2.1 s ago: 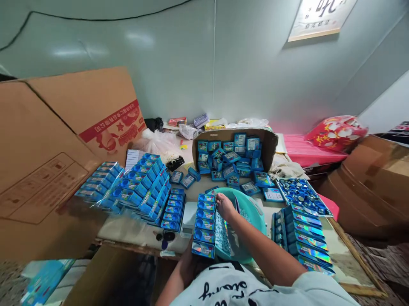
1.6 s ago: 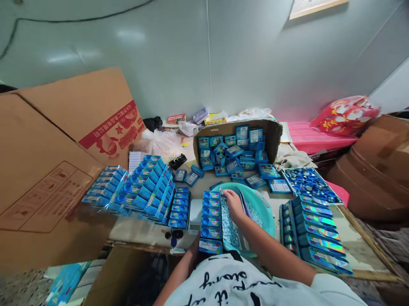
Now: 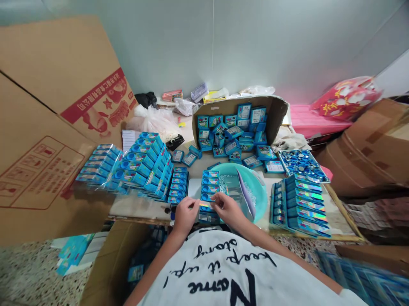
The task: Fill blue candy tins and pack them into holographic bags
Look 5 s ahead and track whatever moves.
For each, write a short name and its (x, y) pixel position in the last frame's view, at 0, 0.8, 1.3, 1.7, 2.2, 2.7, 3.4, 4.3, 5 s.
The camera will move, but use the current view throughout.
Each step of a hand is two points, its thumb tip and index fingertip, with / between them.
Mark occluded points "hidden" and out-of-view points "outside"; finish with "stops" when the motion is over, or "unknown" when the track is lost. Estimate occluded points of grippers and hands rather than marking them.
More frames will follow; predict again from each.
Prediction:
holographic sticker sheet: (238, 191) (238, 191) (228, 178) (217, 163) (192, 178) (208, 189) (219, 210) (212, 206) (220, 189)
left hand: (199, 200)/(200, 206) (200, 206)/(198, 204) (182, 192)/(186, 190) (206, 189)/(203, 171) (192, 175)/(203, 173) (195, 176)/(192, 171) (204, 193)/(208, 191) (197, 198)/(206, 189) (200, 201)/(201, 201)

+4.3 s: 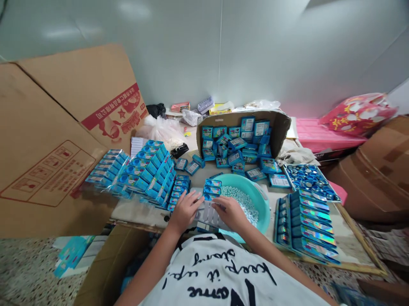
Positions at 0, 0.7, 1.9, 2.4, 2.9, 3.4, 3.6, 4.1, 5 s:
holographic sticker sheet: (210, 216) (219, 199) (225, 187) stops
left hand: (195, 207)/(205, 198) (198, 210)/(199, 210) (198, 198)/(193, 191) (197, 201)/(194, 185) (196, 205)/(203, 190) (207, 205)/(208, 205) (206, 203)/(207, 209) (200, 199)/(201, 203) (201, 200)/(200, 210)
right hand: (213, 204)/(210, 203) (228, 196)/(226, 196) (210, 204)/(208, 201) (210, 198)/(208, 188) (204, 202)/(200, 204) (208, 197)/(212, 197) (211, 198)/(215, 199) (216, 196)/(222, 192) (211, 200)/(214, 201)

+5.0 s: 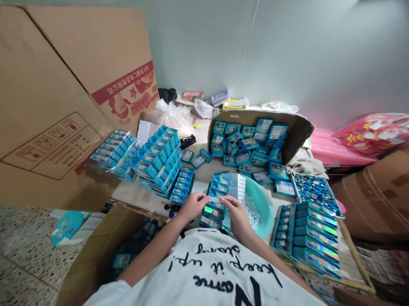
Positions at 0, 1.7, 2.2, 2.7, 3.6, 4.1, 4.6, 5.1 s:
holographic sticker sheet: (236, 189) (236, 189) (237, 198) (247, 194) (264, 216) (264, 220) (268, 198) (246, 212)
holographic sticker strip: hidden hidden hidden hidden hidden hidden (226, 186) (213, 180)
left hand: (211, 196)/(207, 205) (206, 203)/(206, 205) (205, 204)/(204, 206) (220, 190)/(220, 176) (227, 193)/(242, 187) (228, 200)/(240, 189) (221, 198)/(226, 189) (208, 183)/(205, 181)
right hand: (221, 198)/(222, 199) (221, 201)/(224, 190) (238, 203)/(241, 195) (263, 200)/(254, 192) (254, 197)/(244, 193) (255, 200)/(244, 194) (274, 190)/(267, 185) (250, 200)/(252, 194)

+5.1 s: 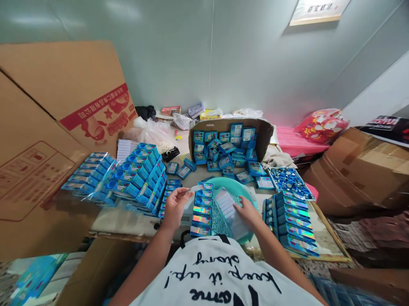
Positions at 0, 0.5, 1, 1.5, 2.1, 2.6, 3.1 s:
holographic sticker sheet: (233, 213) (235, 226) (235, 226) hidden hidden hidden hidden
holographic sticker strip: (196, 189) (206, 194) (205, 199) (196, 199) stops
left hand: (191, 192)/(188, 191) (204, 197)/(200, 194) (204, 205)/(203, 195) (191, 194)/(191, 195) (195, 192)/(194, 195) (195, 196)/(194, 199) unknown
right hand: (235, 202)/(237, 195) (210, 196)/(208, 195) (207, 206)/(208, 210) (200, 206)/(200, 193) (203, 198)/(201, 194) (207, 201)/(204, 199) (205, 201)/(205, 199)

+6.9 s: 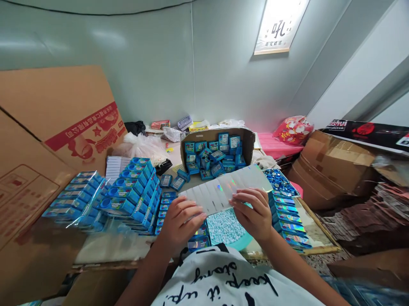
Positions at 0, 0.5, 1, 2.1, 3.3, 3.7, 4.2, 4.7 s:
holographic sticker sheet: (224, 190) (209, 211) (211, 214) (212, 212) (221, 205) (232, 214) (230, 216) (224, 209)
holographic sticker strip: hidden hidden hidden hidden (193, 210) (180, 200) (186, 202) (185, 200)
left hand: (200, 219)/(206, 217) (195, 200)/(195, 198) (196, 207)/(199, 197) (198, 208)/(202, 199) (193, 216)/(195, 217) (177, 201)/(172, 202) (180, 200)/(172, 191) (185, 206)/(180, 182)
right hand: (235, 202)/(229, 203) (208, 204)/(203, 201) (210, 203)/(205, 203) (212, 204)/(205, 203) (223, 193)/(220, 194) (232, 200)/(231, 201) (228, 201)/(229, 195) (188, 202)/(183, 195)

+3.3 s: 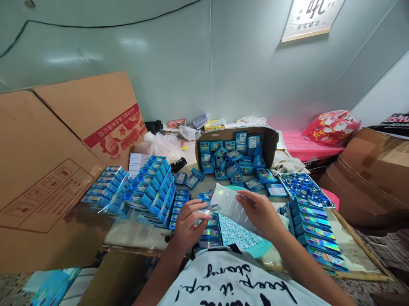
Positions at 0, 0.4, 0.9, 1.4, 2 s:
holographic sticker sheet: (235, 208) (247, 218) (244, 220) (239, 212) (239, 212)
holographic sticker strip: (206, 211) (193, 199) (199, 202) (198, 199) (198, 203)
left hand: (205, 217)/(207, 217) (190, 200)/(185, 200) (193, 199)/(186, 190) (198, 206)/(194, 181) (199, 206)/(189, 183)
right hand: (238, 197)/(234, 196) (247, 204)/(246, 204) (243, 204)/(244, 197) (201, 202)/(196, 194) (198, 201)/(198, 202)

